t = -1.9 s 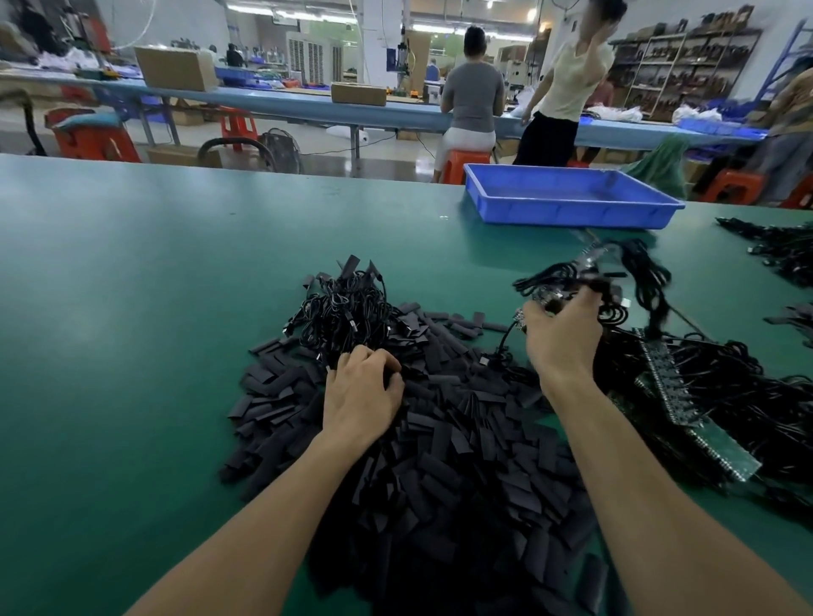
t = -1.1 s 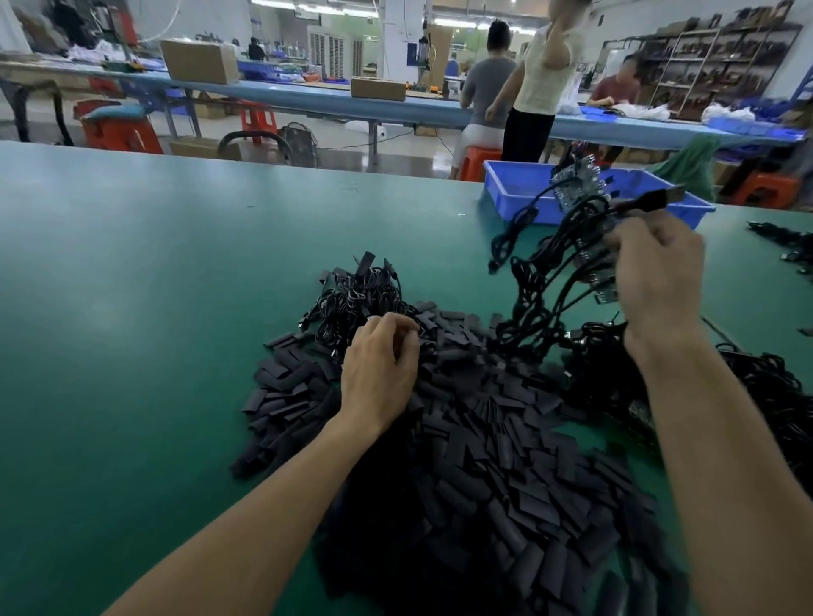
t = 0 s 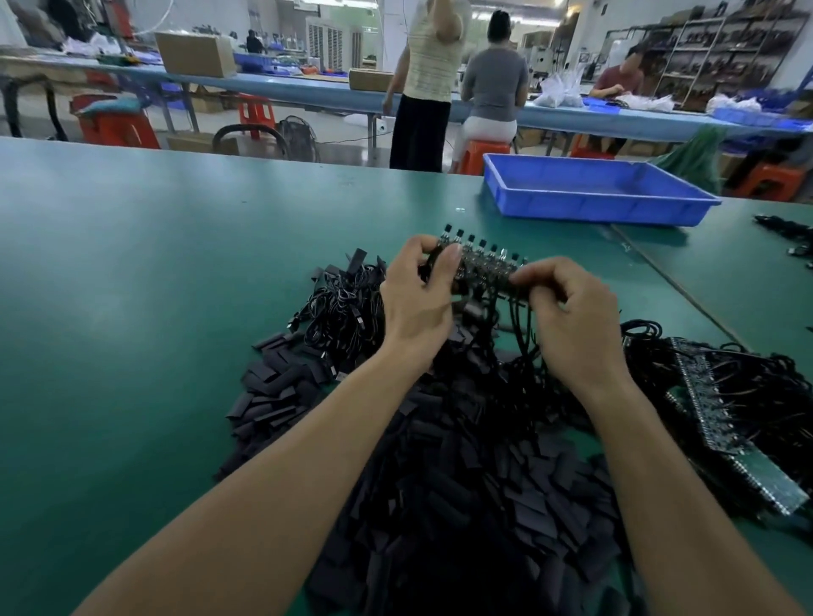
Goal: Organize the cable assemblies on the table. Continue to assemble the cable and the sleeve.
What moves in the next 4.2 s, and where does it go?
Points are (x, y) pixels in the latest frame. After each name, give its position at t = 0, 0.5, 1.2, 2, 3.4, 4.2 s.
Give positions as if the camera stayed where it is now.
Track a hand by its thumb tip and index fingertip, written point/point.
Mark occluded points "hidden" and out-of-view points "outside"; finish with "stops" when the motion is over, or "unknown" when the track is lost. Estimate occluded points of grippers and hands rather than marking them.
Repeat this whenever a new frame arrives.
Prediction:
circuit board strip with black cables: (483, 265) (502, 313) (482, 343) (509, 361) (596, 358) (596, 358)
left hand: (456, 243)/(452, 257) (486, 316)/(480, 316) (472, 343)/(467, 346) (448, 326)/(444, 328) (415, 344)/(414, 346) (421, 350)/(426, 346)
right hand: (539, 286)/(509, 280) (493, 315)/(489, 281) (464, 341)/(466, 346) (481, 331)/(488, 338) (446, 400)/(450, 382) (453, 389)/(450, 375)

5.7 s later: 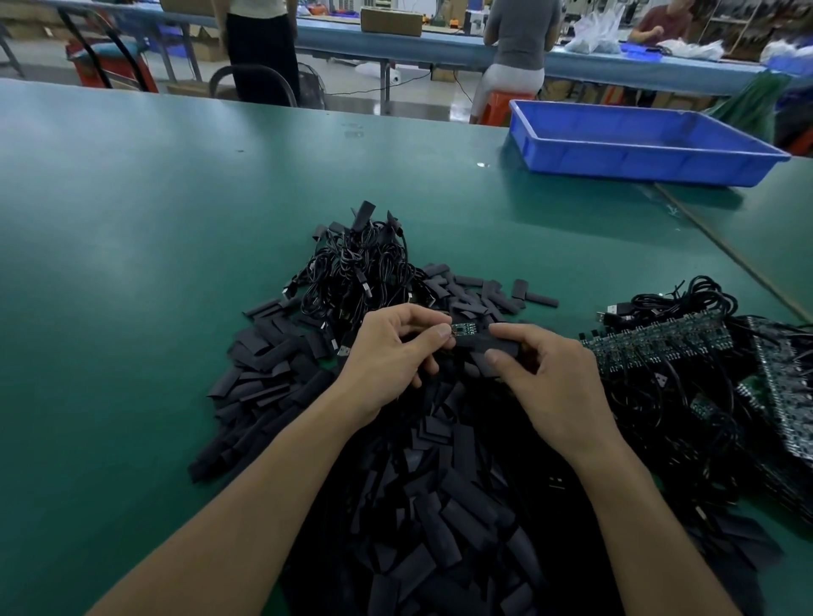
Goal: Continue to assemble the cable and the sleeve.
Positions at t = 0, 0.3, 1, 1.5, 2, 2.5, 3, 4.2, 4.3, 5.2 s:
black USB cable with small board: (457, 331) (460, 333) (465, 337) (454, 323) (455, 327) (459, 331) (461, 334) (461, 348) stops
flat black sleeve: (498, 345) (502, 348) (521, 339) hidden hidden hidden hidden hidden hidden hidden
flat black sleeve: hidden hidden hidden hidden (498, 365) (508, 338) (509, 340) (500, 350) (499, 351) (484, 342)
left hand: (442, 330)/(446, 325) (445, 331)/(449, 327) (449, 330)/(457, 332) (438, 320)/(445, 323) (439, 322)/(445, 323) (445, 327)/(448, 325) (447, 328)/(452, 330) (456, 350)/(456, 360) stops
right hand: (487, 352)/(485, 325) (488, 356)/(486, 337) (493, 337)/(499, 325) (473, 361)/(465, 363) (480, 368)/(475, 354) (494, 341)/(491, 320) (487, 341)/(493, 326) (479, 351)/(480, 338) (477, 354)/(480, 336) (473, 351)/(487, 315)

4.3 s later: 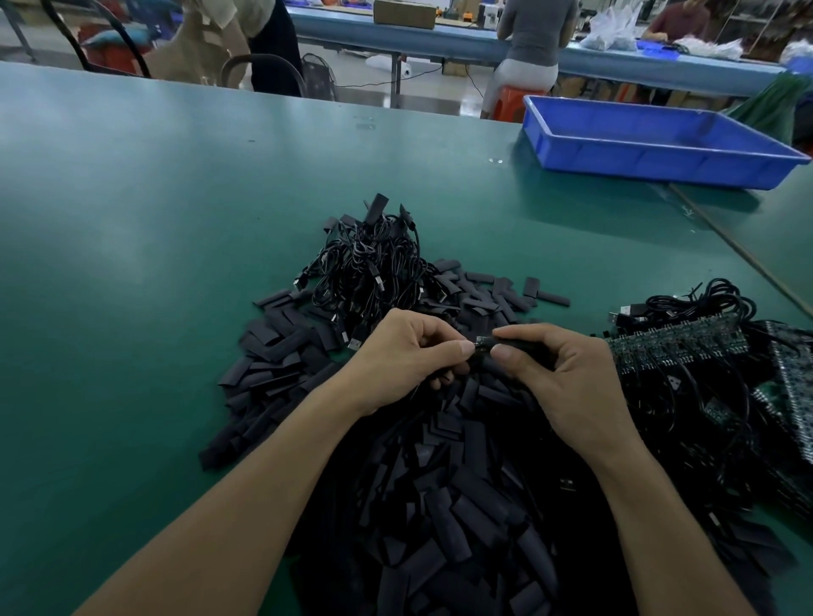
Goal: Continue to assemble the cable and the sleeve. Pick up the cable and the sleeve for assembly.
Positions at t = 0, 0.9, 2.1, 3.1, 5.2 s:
circuit board strip with black cables: (673, 342) (673, 342) (673, 342) (568, 306) (488, 245)
black USB cable with small board: (474, 345) (472, 350) (413, 254) (382, 258) hidden
flat black sleeve: (513, 348) (497, 339) (451, 217) (391, 207) hidden
left hand: (467, 346)/(469, 356) (464, 344)/(466, 360) (426, 239)/(433, 234) (543, 299)/(543, 324) (449, 260)/(475, 253)
right hand: (490, 350)/(493, 332) (485, 347)/(500, 312) (554, 324)/(539, 307) (515, 354)/(488, 344) (556, 253)/(556, 233)

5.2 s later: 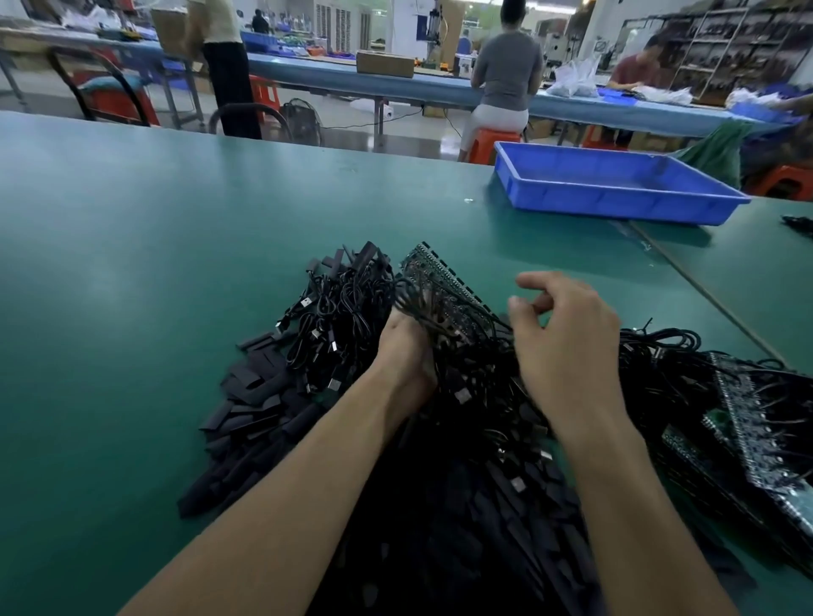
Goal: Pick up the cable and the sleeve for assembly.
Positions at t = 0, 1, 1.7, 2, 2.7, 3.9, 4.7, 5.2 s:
circuit board strip with black cables: (455, 290) (512, 299) (533, 333) (524, 344) (537, 353) (541, 366) stops
black USB cable with small board: hidden hidden hidden hidden (450, 336) (438, 343) (442, 354) (443, 356)
flat black sleeve: hidden hidden hidden hidden hidden (490, 342) (497, 361) (493, 362)
left hand: (422, 301)/(446, 295) (428, 274)/(471, 303) (508, 352)/(495, 355) (502, 351)/(488, 357) (460, 300)/(462, 318) (422, 349)/(439, 331) (425, 355)/(439, 348) (426, 356)/(440, 349)
right hand: (514, 297)/(515, 278) (527, 321)/(520, 311) (497, 326)/(515, 334) (494, 348)/(494, 360) (512, 331)/(513, 348) (476, 336)/(465, 327) (477, 353)/(470, 339) (471, 365)/(472, 343)

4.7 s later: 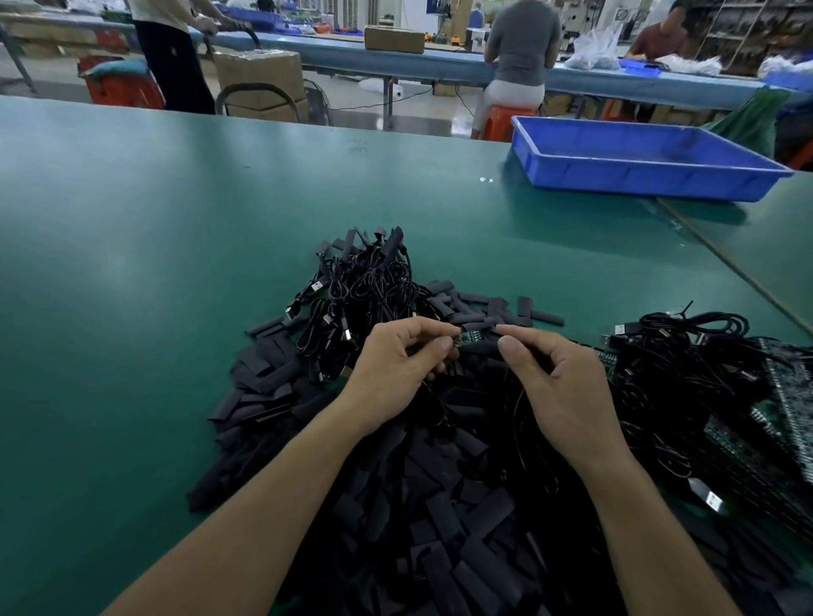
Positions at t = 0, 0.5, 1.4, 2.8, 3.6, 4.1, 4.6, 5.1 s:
black USB cable with small board: (462, 340) (464, 342) (466, 346) (466, 357) (466, 359) (469, 357) (467, 363) (469, 365)
flat black sleeve: (523, 348) (519, 349) (519, 352) (504, 358) (506, 361) (506, 360) (499, 364) (496, 360)
left hand: (444, 341)/(460, 334) (445, 343)/(461, 335) (448, 343)/(464, 337) (451, 349)/(466, 346) (459, 353)/(463, 366) (463, 349)/(459, 375) (460, 355)/(463, 374) (463, 356)/(468, 381)
right hand: (501, 340)/(493, 324) (495, 353)/(495, 328) (496, 352)/(495, 333) (483, 365)/(486, 334) (483, 365)/(485, 342) (485, 360)/(485, 345) (475, 365)/(478, 347) (472, 367)/(479, 331)

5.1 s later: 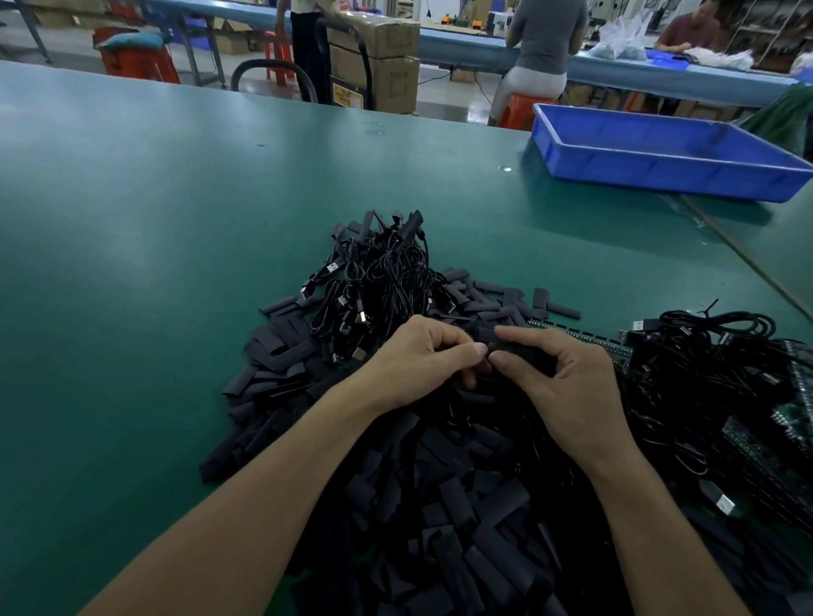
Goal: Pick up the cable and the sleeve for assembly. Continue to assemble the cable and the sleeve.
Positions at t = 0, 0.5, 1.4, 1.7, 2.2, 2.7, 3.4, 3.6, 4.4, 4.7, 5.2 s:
circuit board strip with black cables: (587, 338) (587, 338) (579, 332) (580, 331) (573, 340) (588, 348) (625, 356) stops
black USB cable with small board: (484, 353) (481, 349) (397, 267) (395, 270) hidden hidden hidden hidden hidden hidden hidden
flat black sleeve: (513, 349) (501, 330) (412, 224) (414, 224) (414, 224) (414, 224) hidden hidden hidden hidden hidden
black USB cable with small board: hidden hidden hidden hidden (521, 335) (493, 302) (471, 289) (436, 230) (473, 325) (483, 329) (485, 330)
flat black sleeve: hidden hidden hidden hidden hidden hidden hidden (513, 355) (525, 340) (535, 343) (540, 345)
left hand: (479, 344)/(482, 369) (476, 337)/(481, 362) (405, 207)/(379, 197) (515, 301)/(512, 286) (528, 349)/(523, 350) (500, 288)/(503, 296) (464, 277)/(481, 259) (425, 216)/(453, 228) (460, 321)/(472, 316) (463, 325)/(478, 319) (465, 326)/(480, 325)
right hand: (488, 355)/(497, 319) (498, 347)/(516, 307) (552, 334)/(559, 322) (553, 323)/(551, 323) (534, 330)/(528, 334) (548, 325)/(547, 333) (503, 355)/(507, 341) (502, 361)/(496, 353) (499, 344)/(506, 321) (505, 342)/(511, 320) (512, 337)/(516, 326)

